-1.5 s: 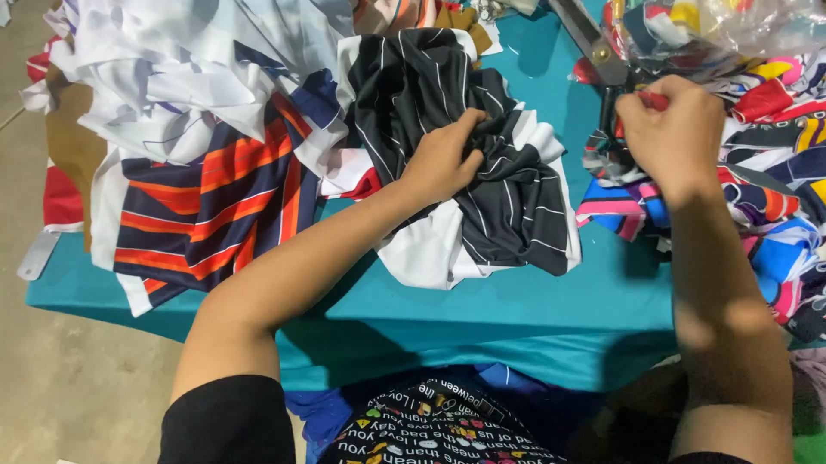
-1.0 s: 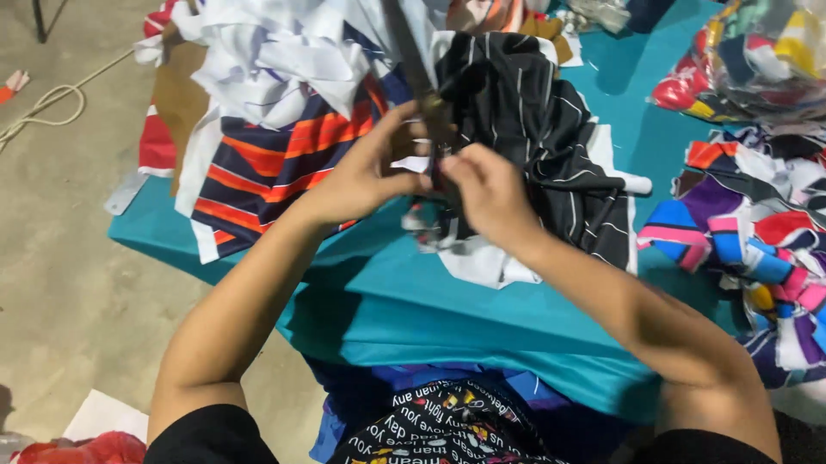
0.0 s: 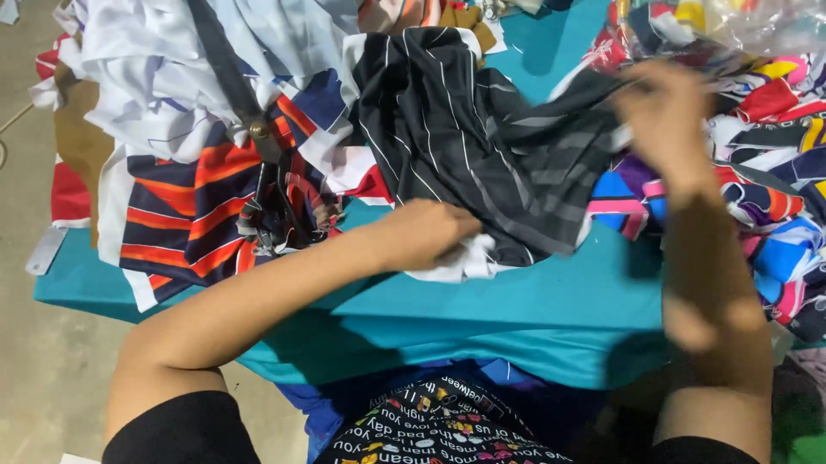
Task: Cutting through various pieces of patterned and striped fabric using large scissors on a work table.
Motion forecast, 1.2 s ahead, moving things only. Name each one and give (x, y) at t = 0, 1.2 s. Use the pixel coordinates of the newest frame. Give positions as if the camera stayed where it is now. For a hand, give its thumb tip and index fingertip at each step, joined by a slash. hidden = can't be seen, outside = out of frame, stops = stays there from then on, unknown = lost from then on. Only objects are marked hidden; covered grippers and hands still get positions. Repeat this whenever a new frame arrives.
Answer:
black pinstriped fabric with white border: (484, 155) (502, 152)
left hand: (475, 254)/(463, 245) (445, 51)/(432, 20)
right hand: (617, 101)/(612, 87) (647, 105)/(644, 92)

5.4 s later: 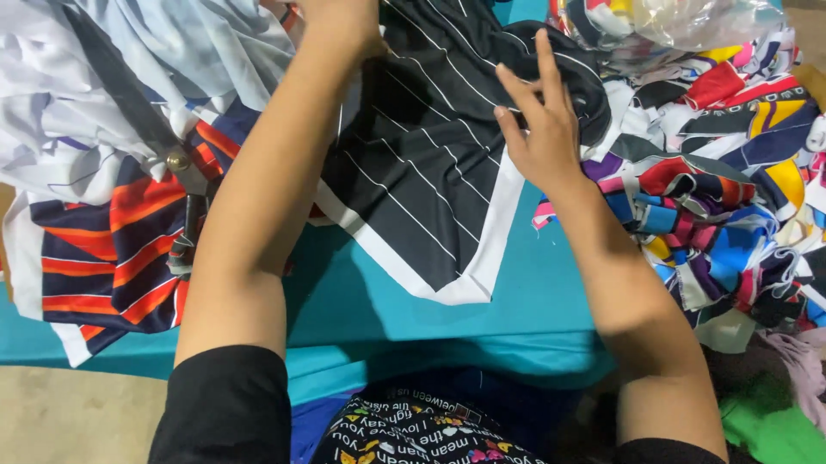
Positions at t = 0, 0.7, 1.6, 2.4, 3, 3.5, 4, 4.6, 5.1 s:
black pinstriped fabric with white border: (445, 135) (460, 116) (470, 113) (465, 102) (470, 98) (468, 99) (471, 93) stops
right hand: (504, 106)/(502, 68) (547, 102)/(555, 77) (481, 137)/(488, 105) (482, 136)/(478, 111) (477, 150)/(472, 140) (478, 149)/(473, 136) (482, 146)/(476, 134) stops

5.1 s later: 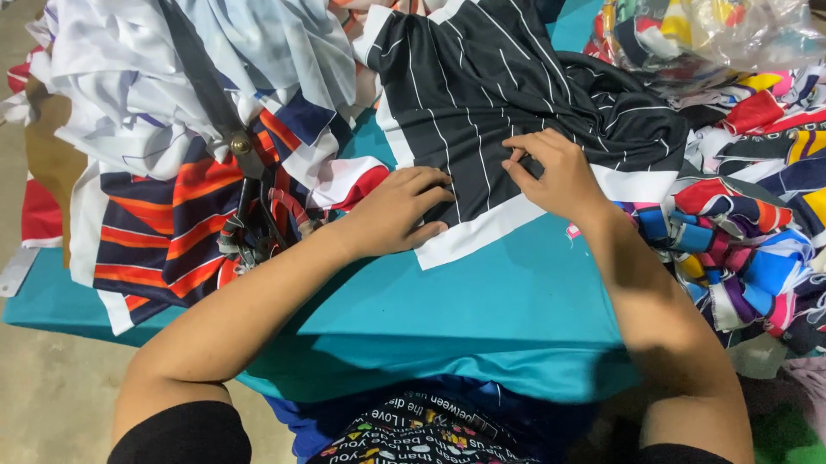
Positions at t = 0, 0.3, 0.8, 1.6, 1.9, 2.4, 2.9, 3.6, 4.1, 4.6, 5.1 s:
large scissors with cloth-wrapped handles: (240, 144) (240, 144) (240, 144) (240, 144) (241, 138) (286, 150) (427, 132) (477, 111) (488, 114) (505, 98) (480, 112)
black pinstriped fabric with white border: (506, 110) (506, 108) (507, 106) (506, 106) (506, 106) (506, 106) (506, 106) (506, 106) (506, 106) (490, 106) (479, 127)
left hand: (446, 225)/(447, 200) (447, 226)/(452, 196) (448, 226)/(452, 196) (340, 179)/(319, 170) (282, 172)/(230, 167) (313, 200)/(286, 190) (459, 120)/(452, 146) (519, 102)/(510, 118) (517, 103)/(516, 132) (448, 174)/(442, 168) (442, 185)/(439, 179)
right hand: (511, 159)/(504, 145) (503, 158)/(499, 142) (495, 162)/(493, 147) (469, 167)/(463, 154) (473, 168)/(469, 159) (483, 162)/(481, 152) (484, 176)/(465, 186) (502, 199)/(470, 153) (541, 189)/(472, 161) (565, 132)/(486, 130) (511, 160)/(513, 119)

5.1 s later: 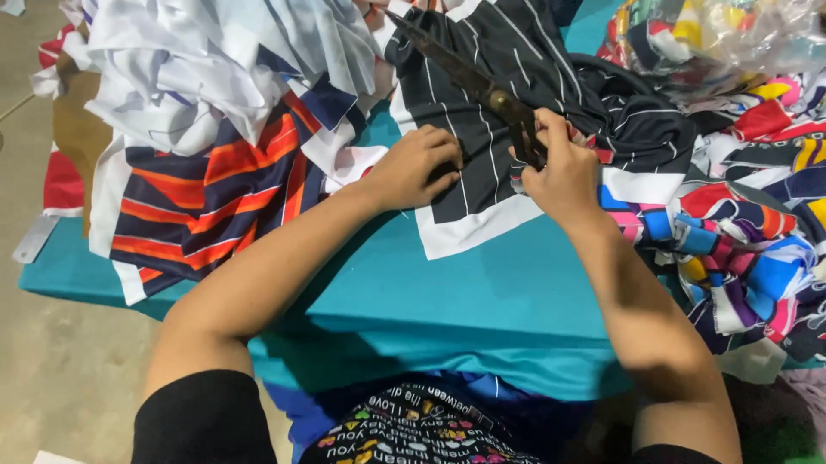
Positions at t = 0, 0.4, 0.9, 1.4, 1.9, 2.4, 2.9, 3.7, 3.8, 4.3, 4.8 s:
large scissors with cloth-wrapped handles: (499, 102) (515, 97) (548, 81) (545, 86) (537, 84) (542, 82) (563, 74) (557, 76) (559, 74) (552, 76) (546, 76)
black pinstriped fabric with white border: (497, 119) (500, 113) (505, 102) stops
left hand: (457, 175)/(455, 168) (459, 174)/(457, 169) (460, 175)/(459, 168) (461, 178)/(462, 161) (457, 169)/(460, 151) stops
right hand: (527, 152)/(532, 110) (513, 162)/(543, 121) (507, 147)/(535, 123) (532, 148)/(526, 118) (522, 146)/(522, 120) (518, 141)/(524, 115) (515, 133)/(557, 97) (512, 135)/(553, 99) (511, 134)/(553, 99) (509, 137)/(550, 99) (506, 140)/(548, 101)

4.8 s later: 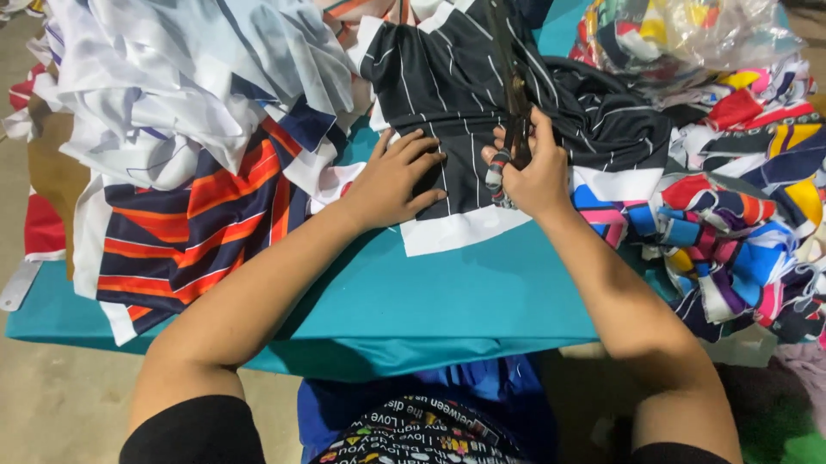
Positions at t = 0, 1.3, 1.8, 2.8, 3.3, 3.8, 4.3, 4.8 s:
large scissors with cloth-wrapped handles: (515, 88) (557, 118) (588, 61) (575, 81) (575, 83) (567, 83) (596, 71) (524, 103)
black pinstriped fabric with white border: (481, 112) (491, 139) (487, 143) hidden hidden (488, 136) (498, 133) (487, 119)
left hand: (443, 196)/(442, 159) (478, 261)/(477, 236) (517, 256)/(525, 247) unknown
right hand: (482, 151)/(519, 111) (572, 184)/(576, 129) (570, 145)/(598, 70) (532, 144)/(573, 102) (558, 155)/(580, 97) (548, 154)/(577, 99) (553, 129)/(623, 86) (513, 167)/(549, 108)

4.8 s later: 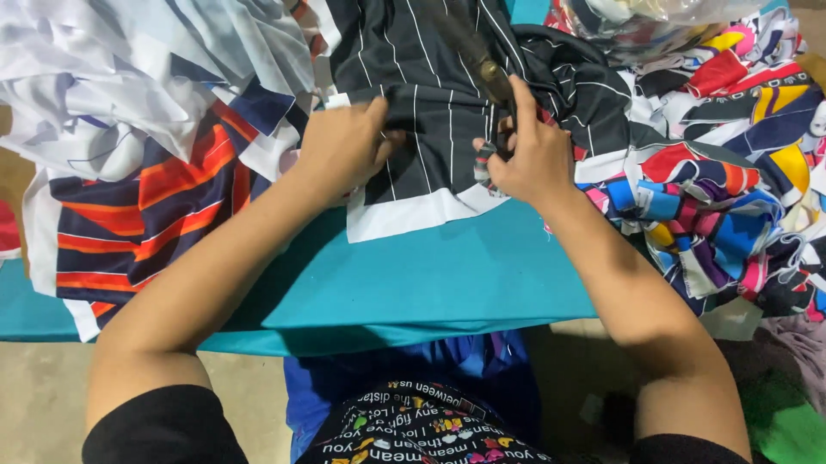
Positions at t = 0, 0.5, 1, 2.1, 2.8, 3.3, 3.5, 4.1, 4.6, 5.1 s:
large scissors with cloth-wrapped handles: (490, 73) (539, 46) (485, 83) (524, 55) (507, 61) (522, 54) (519, 56) (520, 58) (530, 48) (483, 69)
black pinstriped fabric with white border: (454, 93) (455, 85) (446, 92) (460, 81) (451, 82) (449, 81) (451, 74) stops
left hand: (398, 134)/(372, 121) (392, 161)/(364, 150) (376, 138)/(339, 123) (371, 38)/(350, 27) (376, 129)/(372, 63) (402, 186)/(418, 115) (371, 119)/(388, 111) (384, 157)/(418, 158) (402, 166)/(427, 147) (391, 130)/(413, 120)
right hand: (484, 143)/(516, 78) (509, 119)/(561, 60) (496, 154)/(509, 85) (500, 129)/(547, 69) (497, 137)/(527, 73) (515, 138)/(538, 67) (512, 139)/(535, 72) (510, 136)/(534, 69) (503, 125)/(550, 58) (465, 111)/(472, 95)

